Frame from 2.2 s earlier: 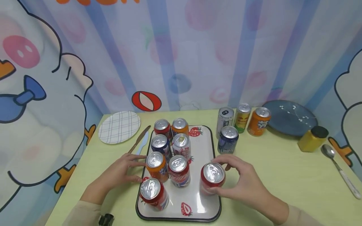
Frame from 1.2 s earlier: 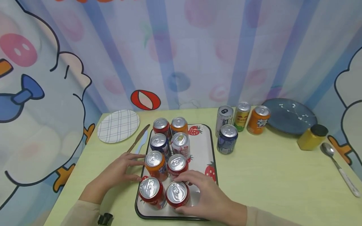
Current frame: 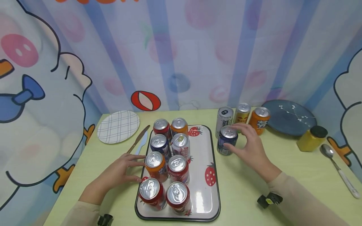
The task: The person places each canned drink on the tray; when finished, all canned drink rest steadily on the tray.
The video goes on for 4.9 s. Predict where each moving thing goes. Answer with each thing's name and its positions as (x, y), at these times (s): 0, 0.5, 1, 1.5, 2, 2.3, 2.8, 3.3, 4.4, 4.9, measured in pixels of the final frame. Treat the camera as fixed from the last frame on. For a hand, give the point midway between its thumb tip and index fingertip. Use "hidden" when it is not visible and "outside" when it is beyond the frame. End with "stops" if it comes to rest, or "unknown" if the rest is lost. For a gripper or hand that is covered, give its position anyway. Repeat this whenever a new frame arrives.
blue soda can: (227, 140) (227, 140) (226, 146) (215, 167) (205, 187) (203, 193) stops
orange soda can: (259, 120) (259, 120) (259, 120) (259, 120) (259, 120) (259, 120) (259, 120) (258, 122) (257, 128) (238, 140)
right hand: (224, 135) (224, 133) (223, 139) (212, 158) (202, 179) (201, 184) (213, 163) (250, 117) (255, 122) (236, 134)

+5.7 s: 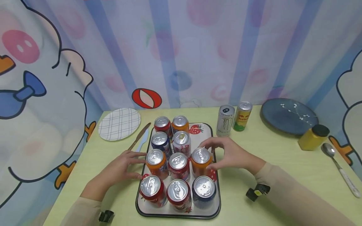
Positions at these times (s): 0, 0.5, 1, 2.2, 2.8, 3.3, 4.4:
slim yellow and green can: (243, 117) (243, 117) (242, 117) (238, 133) (205, 138) (201, 138) (201, 139)
right hand: (201, 153) (209, 145) (238, 112) (235, 123) (205, 131) (201, 133) (224, 112)

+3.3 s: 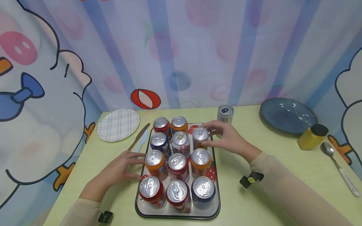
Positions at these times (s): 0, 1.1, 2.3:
white Monster energy can: (225, 116) (224, 122) (200, 121)
right hand: (200, 134) (223, 112) (198, 117)

